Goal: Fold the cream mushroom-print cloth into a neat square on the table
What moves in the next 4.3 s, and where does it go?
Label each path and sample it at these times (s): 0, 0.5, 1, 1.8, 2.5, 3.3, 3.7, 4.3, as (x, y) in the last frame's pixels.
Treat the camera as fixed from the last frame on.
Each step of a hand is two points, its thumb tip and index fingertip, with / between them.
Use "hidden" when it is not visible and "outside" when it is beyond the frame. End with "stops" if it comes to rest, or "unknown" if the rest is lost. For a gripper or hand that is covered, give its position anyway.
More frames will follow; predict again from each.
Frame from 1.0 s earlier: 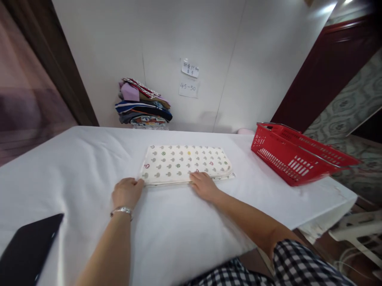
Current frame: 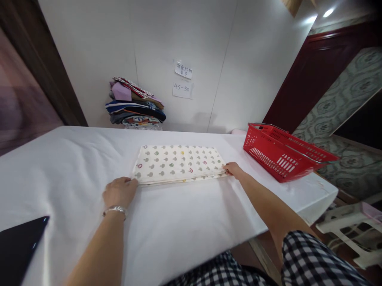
cream mushroom-print cloth: (181, 163) (181, 163) (182, 164) (189, 176) (187, 175) (186, 176) (186, 178) (187, 174)
left hand: (135, 181)/(131, 181) (136, 181)/(128, 176) (136, 182)/(131, 178) (132, 204)/(130, 192) (163, 165)/(155, 159) (163, 166)/(156, 159) unknown

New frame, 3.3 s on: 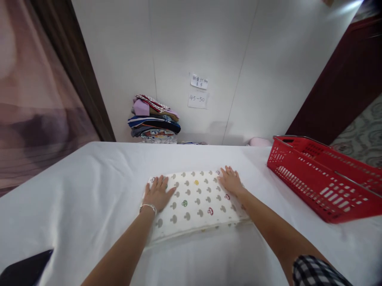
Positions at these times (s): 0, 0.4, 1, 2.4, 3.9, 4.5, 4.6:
right hand: (219, 179)/(221, 171) (231, 179)/(233, 172) (251, 202)/(255, 196) (262, 200)/(260, 204) (256, 207)/(256, 199) (247, 217)/(241, 213) (246, 219)/(240, 216)

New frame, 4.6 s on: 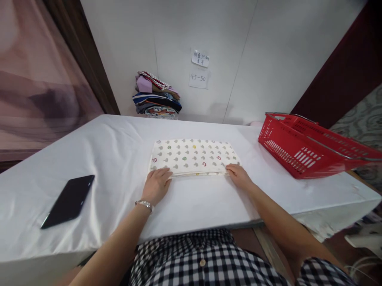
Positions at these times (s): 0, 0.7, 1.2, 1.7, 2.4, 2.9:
left hand: (169, 178)/(173, 173) (160, 178)/(166, 174) (153, 168)/(149, 165) unknown
right hand: (229, 170)/(225, 169) (230, 174)/(225, 170) (209, 178)/(207, 169) (209, 179)/(206, 170) (180, 150)/(182, 143) (175, 149)/(179, 143)

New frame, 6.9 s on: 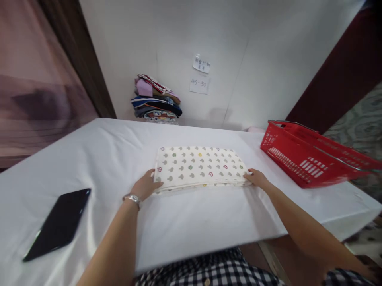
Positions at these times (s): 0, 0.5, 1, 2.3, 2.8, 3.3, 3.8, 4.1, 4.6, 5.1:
left hand: (161, 182)/(154, 171) (160, 185)/(152, 172) (155, 179)/(149, 173) (154, 191)/(151, 186) (151, 191)/(151, 186) (149, 193)/(151, 186) (153, 190)/(151, 185) (149, 194)/(151, 184) (152, 192)/(151, 183) (153, 190)/(150, 184)
right hand: (244, 176)/(246, 171) (222, 180)/(220, 174) (174, 169)/(173, 161) (163, 185)/(160, 187) (158, 193)/(157, 192) (158, 187)/(157, 191) (157, 190)/(156, 193) (160, 188)/(154, 187) (160, 193)/(153, 195) (171, 193)/(163, 191)

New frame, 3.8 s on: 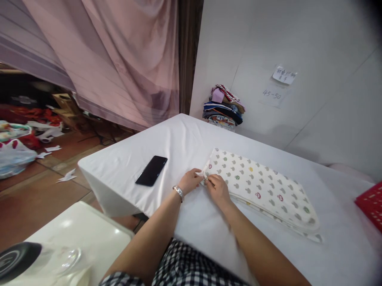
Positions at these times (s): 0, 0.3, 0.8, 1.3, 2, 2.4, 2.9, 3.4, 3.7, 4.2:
left hand: (203, 178)/(202, 173) (200, 180)/(203, 172) (202, 179)/(203, 172) (203, 179)/(201, 172) (202, 176)/(201, 171) (227, 187)/(226, 188) (228, 186)/(226, 189) (227, 188)/(226, 189) (227, 186)/(226, 189) (226, 185)/(225, 188)
right hand: (207, 180)/(205, 183) (209, 180)/(205, 176) (208, 184)/(202, 182) (216, 189)/(210, 184) (291, 228)/(287, 215) (254, 199)/(248, 198) (250, 197)/(244, 196) (247, 198)/(243, 195) (247, 198)/(241, 194) (248, 194)/(242, 192)

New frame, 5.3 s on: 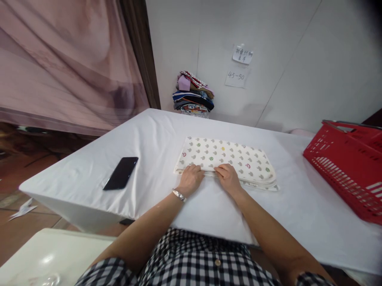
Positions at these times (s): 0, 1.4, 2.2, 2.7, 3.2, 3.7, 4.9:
left hand: (204, 174)/(202, 177) (204, 171)/(205, 173) (204, 173)/(206, 175) (205, 172)/(204, 173) (189, 168)/(195, 168) (178, 171)/(188, 168) (181, 170)/(184, 167)
right hand: (217, 170)/(213, 170) (213, 174)/(211, 170) (215, 171)/(211, 168) (214, 173)/(210, 170) (214, 173)/(210, 172) (212, 175)/(209, 174) (213, 177)/(209, 174)

